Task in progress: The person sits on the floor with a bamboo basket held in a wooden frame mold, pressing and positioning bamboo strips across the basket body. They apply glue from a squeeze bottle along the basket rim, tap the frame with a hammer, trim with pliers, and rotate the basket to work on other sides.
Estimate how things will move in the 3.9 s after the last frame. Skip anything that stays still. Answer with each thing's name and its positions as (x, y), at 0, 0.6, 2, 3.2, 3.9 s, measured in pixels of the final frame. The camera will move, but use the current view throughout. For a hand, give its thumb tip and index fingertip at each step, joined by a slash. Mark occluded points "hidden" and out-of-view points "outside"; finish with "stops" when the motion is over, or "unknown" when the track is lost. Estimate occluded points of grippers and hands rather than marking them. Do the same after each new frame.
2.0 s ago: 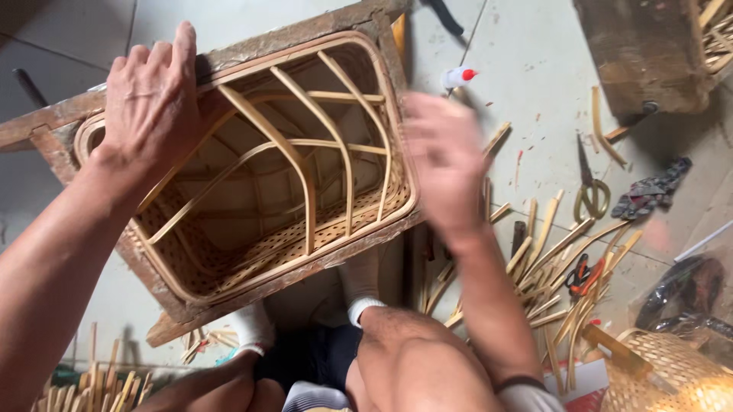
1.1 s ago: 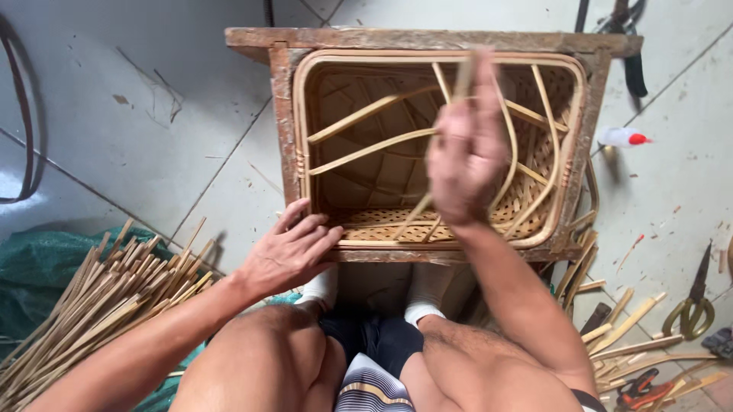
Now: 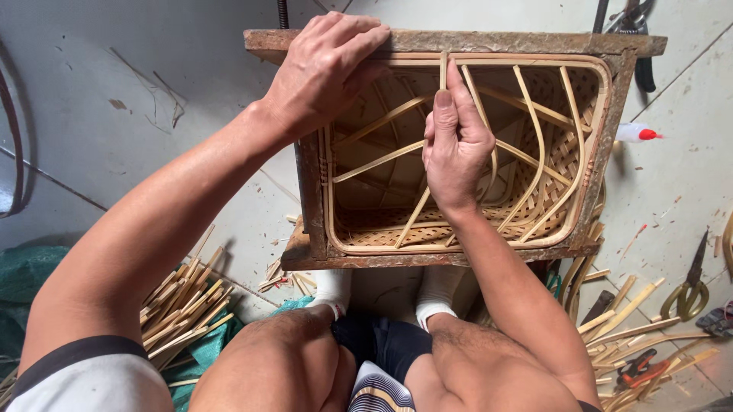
bamboo basket in wooden frame mold: (458, 154) (467, 167) (439, 159) (467, 151) (472, 138)
bent bamboo strip: (435, 166) (440, 185) (442, 162) stops
dark metal hammer: hidden hidden hidden (480, 301) (391, 196)
left hand: (380, 71)/(383, 30) (387, 88)/(434, 65) (338, 287)/(386, 264) (334, 233)/(313, 186) (297, 193)/(317, 183)
right hand: (432, 88)/(444, 46) (423, 109)/(421, 78) (516, 273)/(522, 270) (449, 307)/(441, 271) (370, 202)/(367, 174)

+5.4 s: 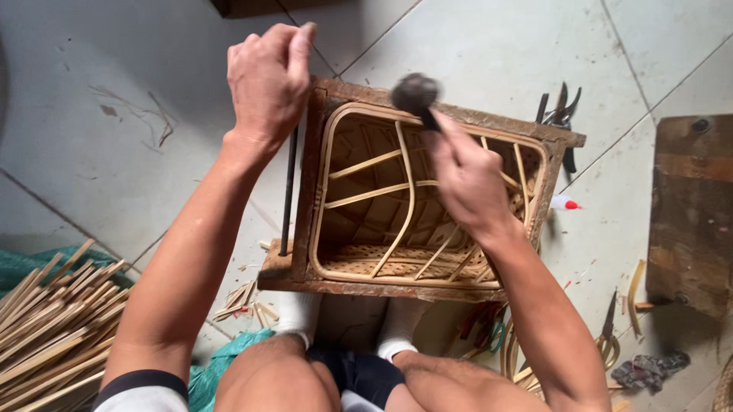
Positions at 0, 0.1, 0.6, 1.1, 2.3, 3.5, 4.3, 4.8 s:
bamboo basket in wooden frame mold: (424, 195) (417, 195) (421, 202) (424, 206) (434, 209) (434, 207) (433, 181) (413, 155)
dark metal hammer: (441, 137) (478, 139) (495, 160) (514, 176) (523, 165) (500, 335) (500, 280) (554, 153)
left hand: (313, 28)/(311, 39) (356, 31)/(345, 54) (422, 51)/(380, 94) (437, 64)/(391, 106) (306, 292)/(349, 280) (304, 295)/(349, 279) (308, 246)/(326, 223) (320, 199)/(297, 175)
right hand: (439, 139)/(430, 109) (471, 138)/(459, 113) (490, 161)/(490, 131) (509, 173)/(515, 145) (521, 166)/(520, 135) (494, 340)/(491, 332) (481, 290)/(494, 258) (538, 133)/(539, 133)

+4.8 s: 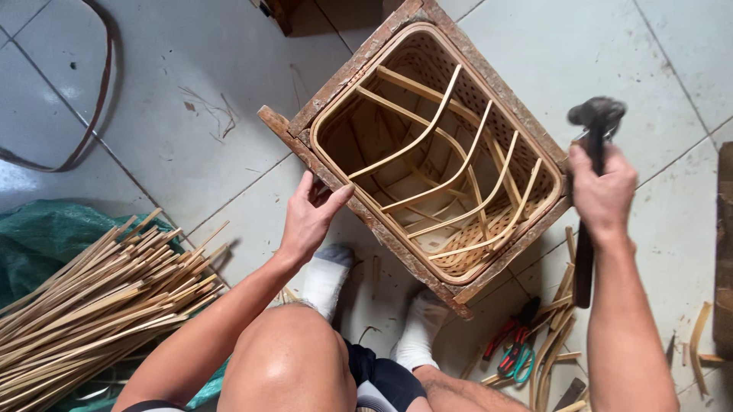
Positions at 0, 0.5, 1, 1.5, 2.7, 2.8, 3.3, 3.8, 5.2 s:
bamboo basket in wooden frame mold: (433, 154) (449, 146) (477, 161) (478, 157) (482, 162) (482, 162) (475, 173) (477, 174) (463, 167)
dark metal hammer: (593, 172) (561, 259) (610, 153) (545, 85) (455, 304) (482, 325) (512, 341) (530, 369) (465, 351)
red-handled pliers: (514, 328) (514, 328) (514, 328) (514, 328) (514, 328) (514, 328) (514, 328) (514, 328) (540, 329)
left hand: (346, 193)/(330, 172) (385, 108)/(355, 55) (407, 129)/(401, 88) (389, 190)/(379, 157) (339, 235)/(333, 213) (357, 255)/(362, 239) (373, 282)/(407, 262) (383, 289)/(396, 261) (351, 230)/(347, 200)
right hand: (576, 150)/(578, 152) (556, 239)/(550, 247) (603, 139)/(587, 133) (531, 62)/(523, 46) (416, 329)/(410, 288) (443, 350)/(440, 310) (494, 353)/(497, 319) (507, 371)/(514, 365) (562, 376)/(551, 342)

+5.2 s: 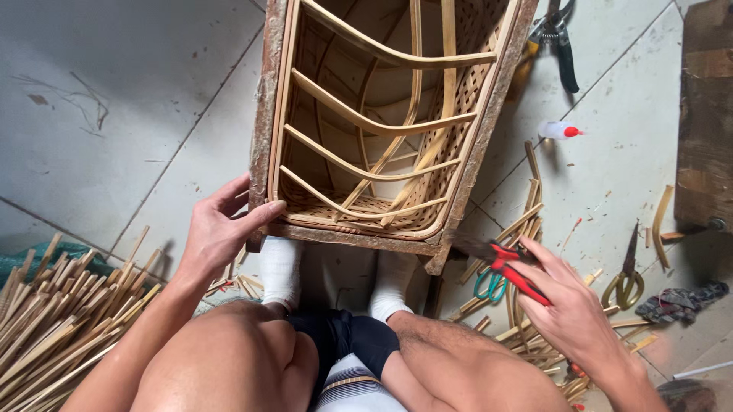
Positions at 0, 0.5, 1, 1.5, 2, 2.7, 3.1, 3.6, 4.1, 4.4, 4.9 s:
bamboo basket in wooden frame mold: (387, 103) (388, 97) (391, 100) (399, 77) (403, 78) (380, 93) (373, 97) stops
red-handled pliers: (502, 259) (451, 231) (458, 231) (369, 203) (349, 205) (504, 259) (462, 261) (533, 157) (508, 152) (503, 183) (466, 190)
left hand: (278, 206)/(269, 170) (278, 203)/(267, 163) (279, 207)/(265, 166) (275, 201)/(269, 166) (295, 208)/(265, 161) (309, 240)/(315, 207) (303, 241)/(310, 211) (308, 242)/(309, 206) (307, 242)/(307, 206) (308, 240)/(310, 201) (304, 244)/(307, 207)
right hand: (527, 297)/(515, 267) (495, 249)/(471, 220) (509, 251)/(495, 231) (425, 211)/(394, 178) (379, 201)/(399, 190) (487, 274)/(505, 278) (465, 283)/(474, 278) (521, 183)/(565, 164) (500, 172)/(540, 137) (483, 203)/(521, 179) (474, 191)/(498, 170)

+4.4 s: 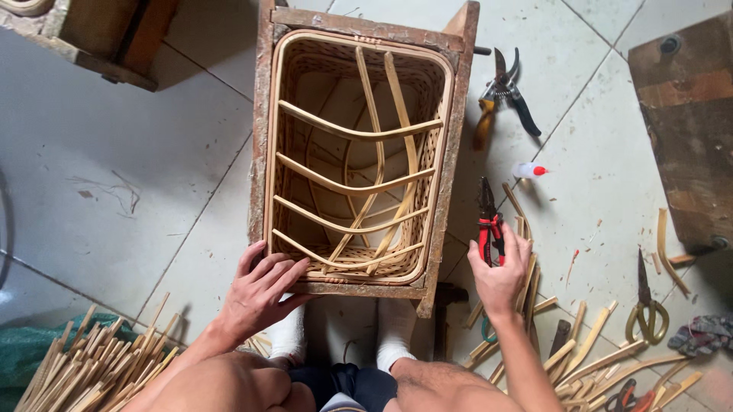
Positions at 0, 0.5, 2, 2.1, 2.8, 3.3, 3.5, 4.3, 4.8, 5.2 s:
red-handled pliers: (490, 223) (460, 232) hidden hidden hidden hidden hidden hidden hidden (444, 221)
glue bottle with red cap: (528, 171) (528, 171) (397, 70) (397, 45) (378, 21) (368, 15) (372, 14) (417, 29) (444, 34) (453, 43)
left hand: (308, 293)/(306, 256) (305, 296)/(304, 262) (323, 77)/(291, 29) (307, 40)/outside (305, 53)/(260, 7) (306, 58)/(265, 12) (303, 56)/(260, 5) (299, 65)/(265, 17) (293, 69)/(263, 22) (290, 72)/(260, 23)
right hand: (473, 243)/(503, 218) (465, 233)/(483, 211) (394, 97)/(399, 58) (403, 72)/(405, 27) (390, 44)/outside (389, 26)/outside (392, 24)/outside (430, 45)/(423, 13) (452, 50)/(454, 16) (463, 56)/(463, 25)

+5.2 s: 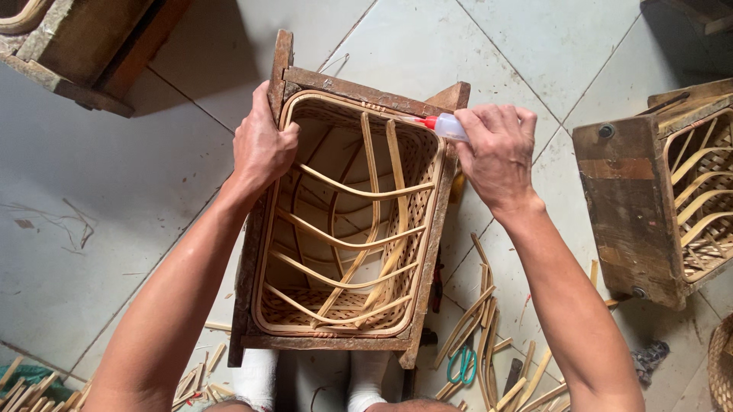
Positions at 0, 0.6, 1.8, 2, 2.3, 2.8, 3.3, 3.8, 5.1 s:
bamboo basket in wooden frame mold: (346, 215) (346, 215) (343, 217) (345, 214) (346, 214) (347, 211) (350, 212) (344, 207) (352, 194)
glue bottle with red cap: (448, 127) (463, 133) (443, 216) (440, 251) (437, 246) (431, 286) (426, 314) (422, 325) (434, 335)
left hand: (290, 125)/(265, 77) (284, 127)/(266, 80) (285, 127)/(268, 78) (285, 125)/(269, 78) (287, 120)/(271, 74) (293, 119)/(277, 67) (313, 118)/(277, 71) (282, 361)/(281, 327) (308, 318)/(313, 289)
right hand: (453, 137)/(457, 114) (468, 144)/(475, 126) (441, 214)/(437, 224) (439, 250)/(436, 255) (439, 247)/(435, 256) (431, 291)/(426, 296) (426, 317)/(423, 319) (421, 331)/(418, 335) (435, 338)/(431, 343)

